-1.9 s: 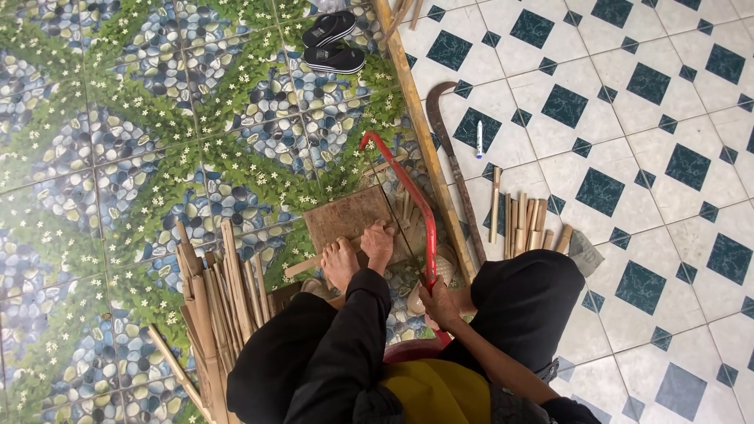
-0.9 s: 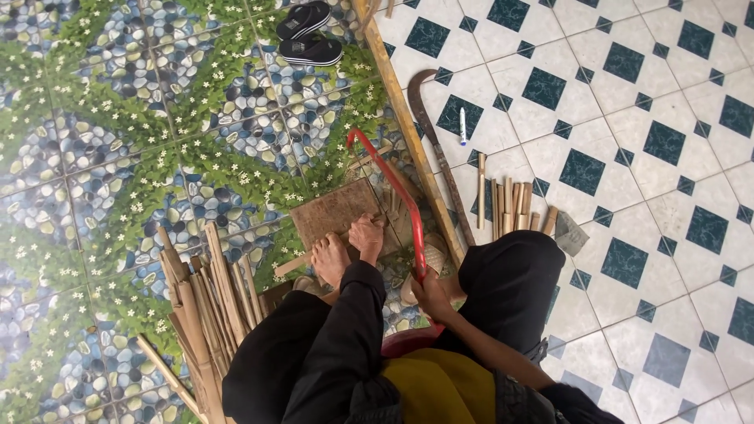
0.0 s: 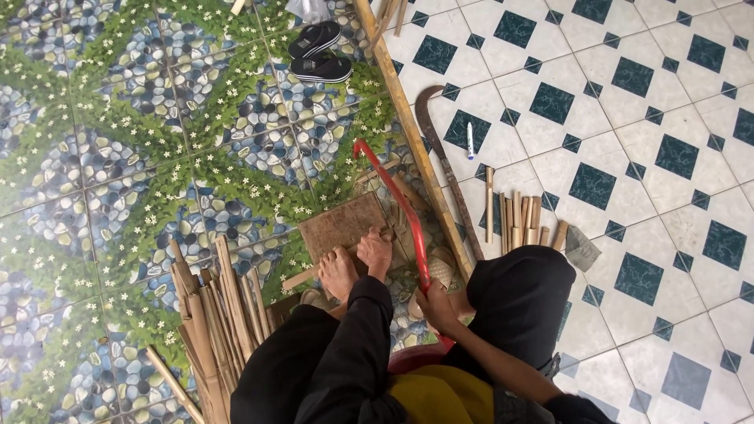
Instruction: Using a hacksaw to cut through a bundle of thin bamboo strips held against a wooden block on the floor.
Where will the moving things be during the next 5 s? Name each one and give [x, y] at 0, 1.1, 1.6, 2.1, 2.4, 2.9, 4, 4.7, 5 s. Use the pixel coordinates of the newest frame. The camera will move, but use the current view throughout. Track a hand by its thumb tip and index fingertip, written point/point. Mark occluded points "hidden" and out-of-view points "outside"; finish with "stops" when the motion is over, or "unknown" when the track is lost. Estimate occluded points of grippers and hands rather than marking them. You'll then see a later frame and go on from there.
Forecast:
red hacksaw: [409, 210] [401, 194] [419, 209] [437, 239] [419, 226] [406, 204] [402, 200] [434, 246] [433, 246]
right hand: [411, 294]/[423, 285] [407, 273]/[414, 272] [434, 285]/[428, 293] [442, 338]/[450, 335] [425, 309]/[432, 302] [408, 274]/[417, 274] [403, 273]/[415, 269] [430, 330]/[445, 330] [456, 328]/[449, 333]

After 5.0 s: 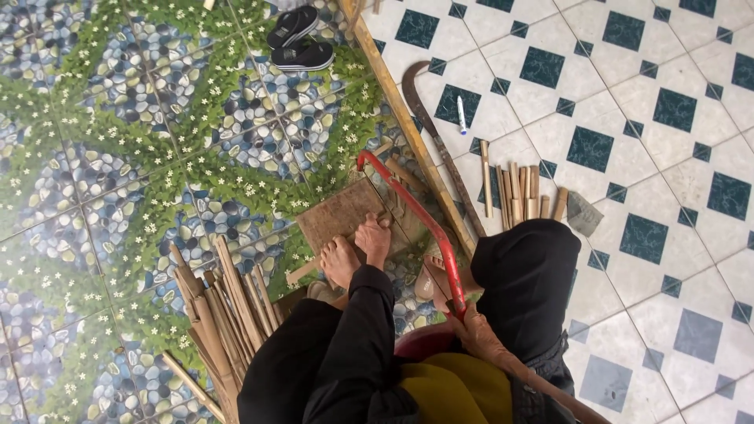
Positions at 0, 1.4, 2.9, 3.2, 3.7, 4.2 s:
red hacksaw: [432, 227] [432, 221] [418, 212] [386, 187] [425, 216] [426, 220]
right hand: [462, 307]/[455, 313] [472, 303]/[451, 305] [430, 296]/[437, 282] [401, 249]/[411, 245] [441, 304]/[450, 303] [439, 310]/[445, 307]

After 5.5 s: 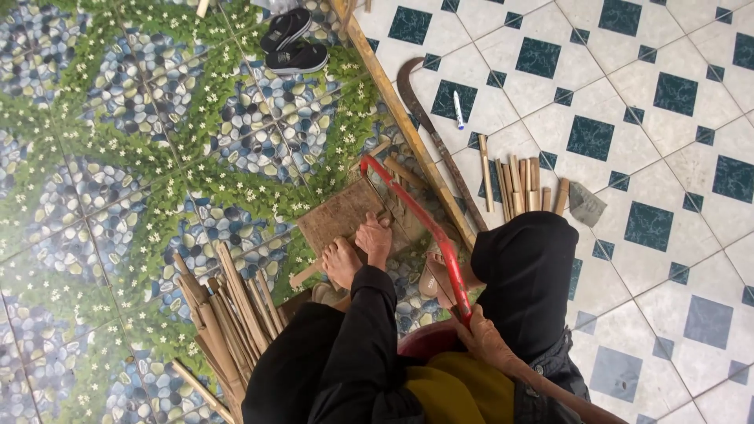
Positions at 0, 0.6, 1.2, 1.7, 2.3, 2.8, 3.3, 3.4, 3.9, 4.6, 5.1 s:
red hacksaw: [432, 228] [390, 195] [436, 224] [417, 215] [395, 187] [396, 190] [391, 198] [403, 200] [411, 210] [419, 219] [396, 192]
right hand: [453, 322]/[464, 319] [408, 261]/[415, 254] [454, 323]/[465, 319] [438, 302]/[446, 301] [412, 262]/[421, 260] [407, 264]/[420, 260] [415, 274]/[425, 267] [424, 283]/[434, 273] [432, 293]/[439, 285] [438, 306]/[448, 293] [410, 262]/[420, 257]

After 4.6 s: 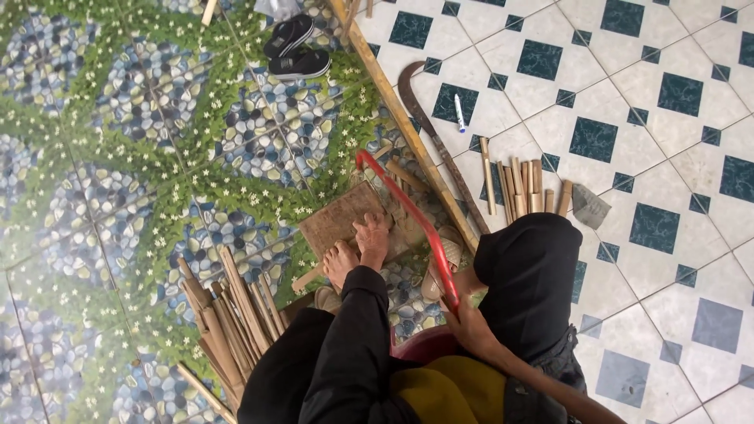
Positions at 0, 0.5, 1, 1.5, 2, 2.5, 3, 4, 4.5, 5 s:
red hacksaw: [423, 224] [400, 196] [419, 196] [423, 196] [418, 195] [414, 198] [415, 195] [419, 190] [416, 199] [410, 201]
left hand: [386, 227]/[374, 213] [393, 229]/[380, 220] [389, 226]/[382, 224] [386, 207]/[378, 217] [382, 207]/[377, 214] [378, 205]/[373, 208] [388, 222]/[380, 218] stops
right hand: [441, 311]/[452, 299] [413, 268]/[423, 262] [421, 285]/[433, 273] [427, 284]/[433, 276] [433, 279]/[435, 268] [431, 282]/[433, 266] [429, 280]/[431, 268] [432, 279]/[429, 249] [428, 279]/[437, 269] [428, 279]/[436, 271]

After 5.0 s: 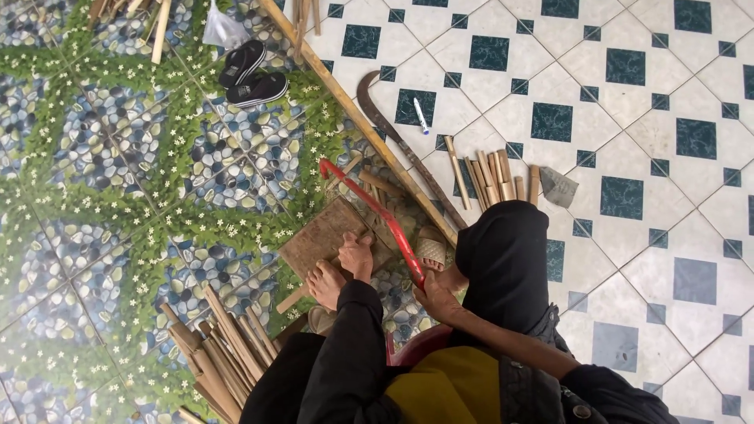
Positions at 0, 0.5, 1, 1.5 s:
red hacksaw: [384, 216] [378, 215] [378, 204] [386, 192]
right hand: [413, 289]/[421, 280] [406, 289]/[413, 282] [397, 276]/[404, 273] [399, 270]/[406, 270]

